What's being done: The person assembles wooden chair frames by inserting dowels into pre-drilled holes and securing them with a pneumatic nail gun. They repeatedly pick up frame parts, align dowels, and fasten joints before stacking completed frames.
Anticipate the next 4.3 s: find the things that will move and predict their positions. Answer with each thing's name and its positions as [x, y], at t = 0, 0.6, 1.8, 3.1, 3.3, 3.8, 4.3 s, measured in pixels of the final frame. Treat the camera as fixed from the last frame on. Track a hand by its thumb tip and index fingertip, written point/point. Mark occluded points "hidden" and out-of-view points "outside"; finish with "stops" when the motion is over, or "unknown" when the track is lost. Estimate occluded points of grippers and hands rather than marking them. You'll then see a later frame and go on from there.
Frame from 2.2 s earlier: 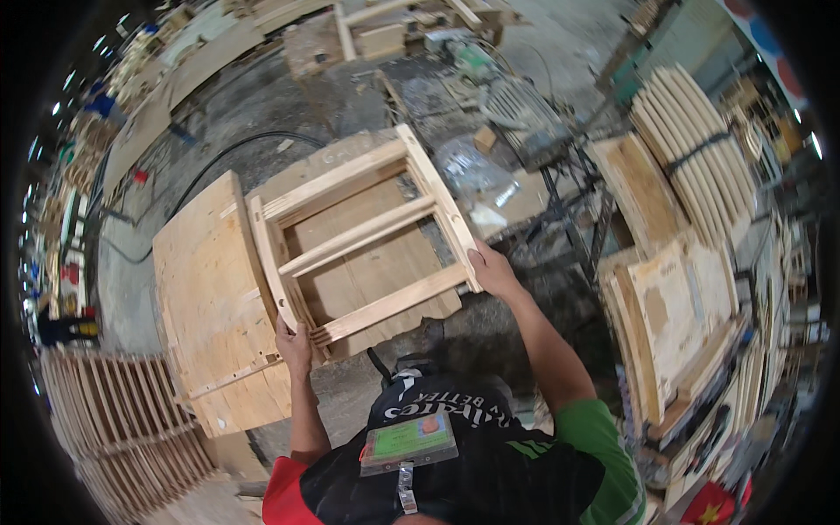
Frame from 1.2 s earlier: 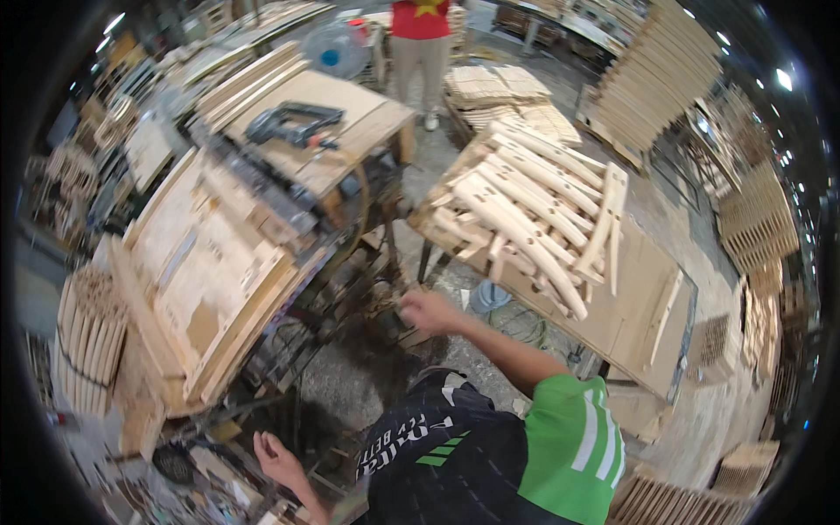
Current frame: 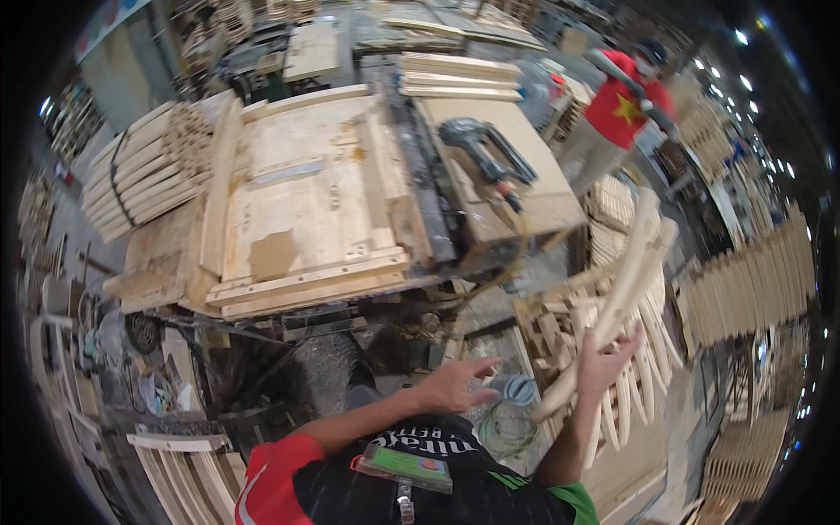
curved wooden side rail with holes: [614, 299] [261, 194] [230, 218] [227, 224] [228, 218] [225, 223] [225, 225]
curved wooden side rail with holes: [639, 286] [408, 152] [312, 71] stops
round wooden dowel: hidden hidden hidden [153, 119] [157, 111] [153, 116] [193, 111]
left hand: [488, 392]/[494, 357] [276, 263]/[267, 247] [239, 270]/[223, 280] [233, 277]/[228, 284] stops
right hand: [585, 332]/[635, 323] [407, 191]/[443, 164] [219, 156]/[215, 134] [171, 123]/[179, 115] [174, 127]/[179, 120] [182, 130]/[178, 123] [240, 95]/[240, 94]

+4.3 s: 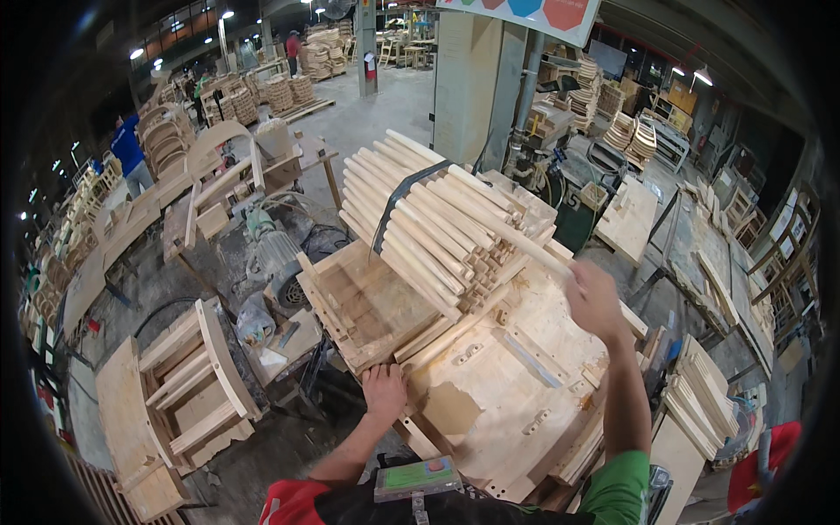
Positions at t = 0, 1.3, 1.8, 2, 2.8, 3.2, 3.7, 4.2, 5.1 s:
curved wooden side rail with holes: [444, 339] [450, 334] [447, 331] [452, 328] [451, 339] [451, 339] [451, 339] [461, 331] [458, 323]
round wooden dowel: [518, 240] [508, 390] [511, 393] stops
flat curved wooden slat: hidden hidden hidden hidden [706, 346] [636, 357] [561, 342] [552, 342] [547, 352]
left hand: [406, 377]/[397, 373] [399, 376]/[390, 367] [391, 373]/[381, 360] [393, 372]/[384, 357] [547, 373]/[557, 345] [563, 367]/[585, 338] [532, 352]/[539, 329] [483, 336]/[490, 328] [477, 334]/[482, 327]
right hand: [568, 281]/[568, 277] [517, 414]/[523, 404] [510, 410]/[520, 395] [602, 386]/[619, 373] [715, 364]/[736, 337] [665, 376]/[694, 352] [578, 372]/[587, 354] [565, 362]/[571, 344] [550, 362]/[554, 353]

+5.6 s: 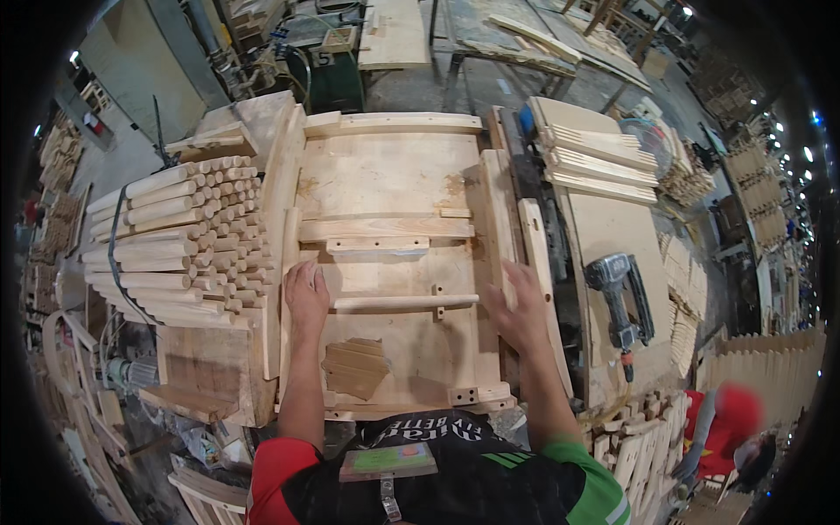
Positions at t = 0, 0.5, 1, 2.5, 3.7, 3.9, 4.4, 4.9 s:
curved wooden side rail with holes: [542, 282] [527, 301] [488, 290] [483, 290] [482, 291] [475, 292] [464, 297] [464, 297]
left hand: [318, 272]/[314, 261] [431, 302]/[426, 289] [452, 307]/[445, 290] [448, 241]/[441, 217] [449, 230]/[441, 218] [446, 227]/[439, 219] [412, 252]/[394, 212] [410, 250]/[389, 213]
right hand: [489, 291]/[501, 262] [523, 370]/[521, 370] [494, 368]/[506, 366] [478, 363]/[494, 361] [481, 361]/[496, 358] [484, 363]/[496, 355] [546, 355]/[564, 337] [606, 319]/[629, 297]

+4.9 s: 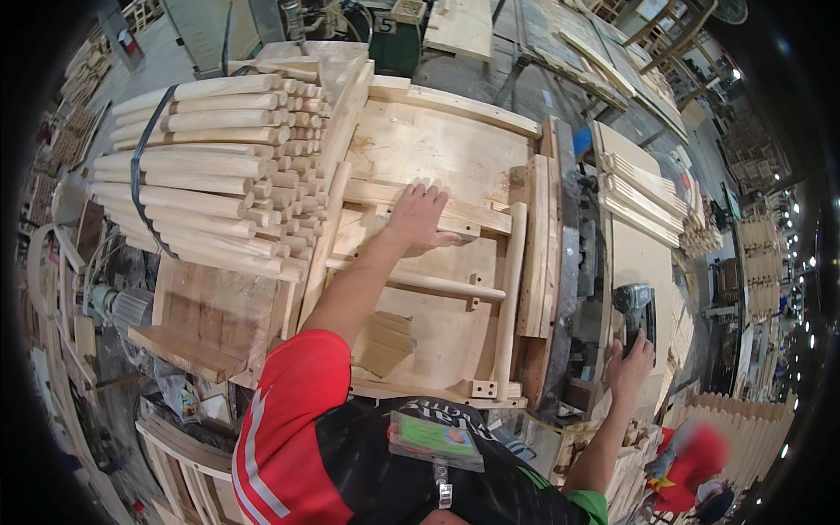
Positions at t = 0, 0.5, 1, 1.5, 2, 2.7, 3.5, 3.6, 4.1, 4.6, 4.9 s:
curved wooden side rail with holes: [322, 256] [322, 256] [322, 256] [322, 256] [322, 256] [322, 256] [322, 279] [318, 276] [319, 284] [367, 271] [337, 343]
curved wooden side rail with holes: [509, 298] [509, 298] [509, 298] [509, 298] [509, 298] [509, 298] [509, 298] [509, 298] [509, 298] [460, 310] [418, 320]
round wooden dowel: [417, 281] [417, 281] [417, 281] [417, 281] [417, 281] [417, 281] [417, 281] [417, 281] [417, 281] [488, 260] [491, 285]
flat curved wooden slat: [428, 206] [427, 206] [428, 204] [428, 204] [428, 204] [428, 204] [428, 204] [428, 204] [428, 204] [510, 175] [518, 146]
pneumatic nail gun: [635, 315] [635, 313] [508, 349] [501, 338] [416, 315] [372, 284] [643, 301] [640, 298] hidden hidden hidden
left hand: [457, 234]/[445, 193] [467, 237]/[447, 195] [469, 336]/[480, 338] [457, 320]/[470, 322] [373, 320]/[392, 321] [336, 296]/[354, 293] [351, 327]/[334, 301] [353, 326]/[336, 299] [341, 311]/[328, 281] [373, 329]/[349, 288] [359, 395]/[335, 366]
right hand: [620, 342]/[644, 327] [628, 325]/[642, 314] [492, 379]/[511, 347] [480, 360]/[504, 340] [432, 354]/[410, 313] [383, 327]/[372, 289] [633, 310]/[647, 312] [635, 310]/[649, 312] [488, 334]/[503, 325] [524, 348]/[536, 320] [518, 379]/[528, 352]

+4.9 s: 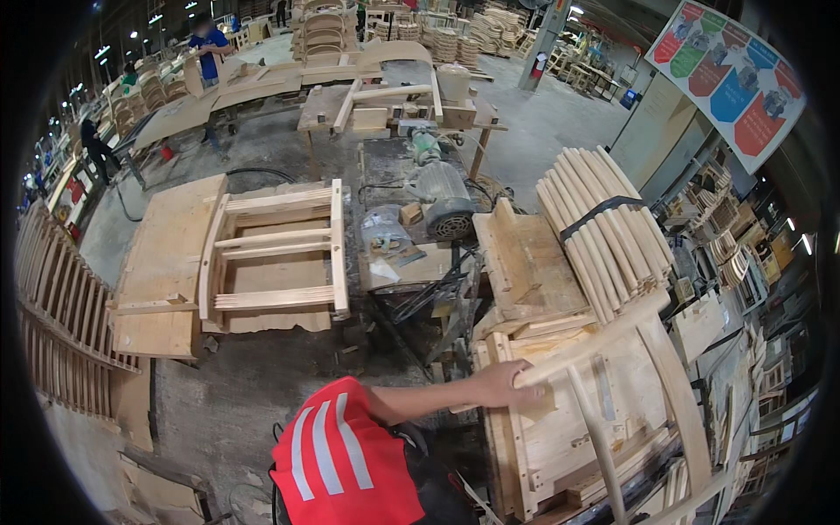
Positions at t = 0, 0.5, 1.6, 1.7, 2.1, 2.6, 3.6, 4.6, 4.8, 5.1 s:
curved wooden side rail with holes: [567, 360] [321, 211] [220, 249] [218, 252] [217, 255] [211, 251] hidden hidden hidden [307, 201]
curved wooden side rail with holes: [604, 396] [599, 343] [354, 231] [352, 233] [348, 233] [345, 237] hidden [352, 243] stops
round wooden dowel: [598, 444] [440, 291] [268, 231] [268, 231] [262, 233] [266, 231] hidden hidden [311, 232] [311, 232]
flat curved wooden slat: [680, 394] [507, 176] [277, 201] [275, 202] [272, 202] [277, 197] hidden hidden hidden hidden
curved wooden side rail with holes: hidden hidden hidden hidden hidden hidden outside [601, 500] [601, 411] [579, 339]
curved wooden side rail with holes: hidden hidden hidden hidden hidden hidden outside [618, 516] [624, 495] [632, 488]
left hand: [535, 390]/[533, 368] [290, 239]/[323, 257] [223, 237]/[224, 222] [222, 237]/[222, 221] [220, 237]/[218, 223] [213, 240]/[215, 226] [506, 396]/[515, 390] [529, 517]/[544, 506] [560, 422]/[570, 408] [546, 356]/[548, 342]
right hand: [560, 496]/[570, 495] [577, 404]/[566, 380] [344, 226]/[352, 215] [345, 229]/[352, 219] [343, 232]/[351, 222] [336, 237]/[353, 231] outside [608, 502]/[617, 511] [626, 473]/[627, 488] [621, 474]/[628, 498]

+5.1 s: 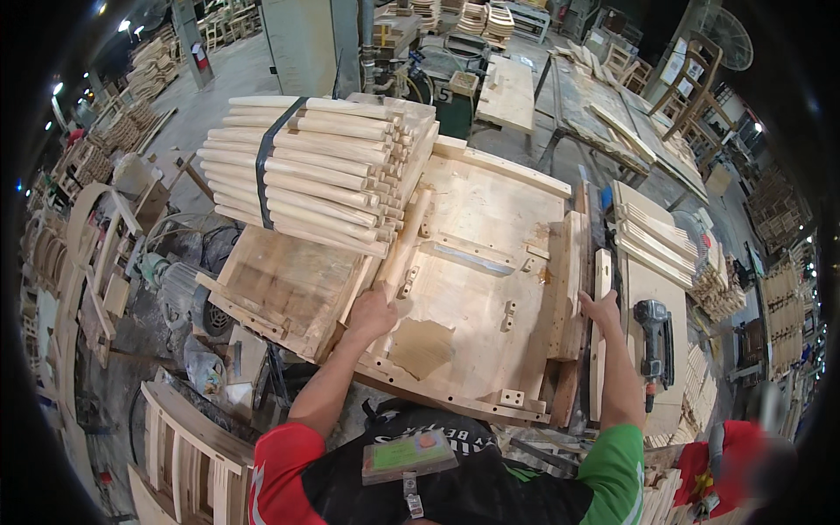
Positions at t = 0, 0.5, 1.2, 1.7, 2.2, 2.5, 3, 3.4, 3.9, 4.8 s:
curved wooden side rail with holes: [400, 260] [390, 266] [386, 271] [376, 293] [374, 300] [377, 298] [384, 272] [375, 295] stops
curved wooden side rail with holes: [600, 331] [605, 268] stops
round wooden dowel: hidden hidden hidden hidden hidden hidden hidden hidden [345, 156] [514, 228]
left hand: [395, 303]/[383, 289] [372, 332]/[359, 325] [361, 345]/[346, 341] [358, 350]/[345, 343] [358, 355]/[347, 346] [362, 351]/[349, 343] [355, 348]/[340, 339] [337, 297]/[326, 285] [320, 169]/[312, 139] [419, 244]/[413, 228]
right hand: [580, 294]/[611, 296] [555, 303]/[584, 277] [414, 239]/[413, 232] [369, 170]/[372, 153] [371, 167]/[371, 155] [389, 121]/[396, 108] [376, 123]/[378, 112] [373, 126]/[383, 116] [370, 170]/[391, 168] [612, 308]/[601, 325]

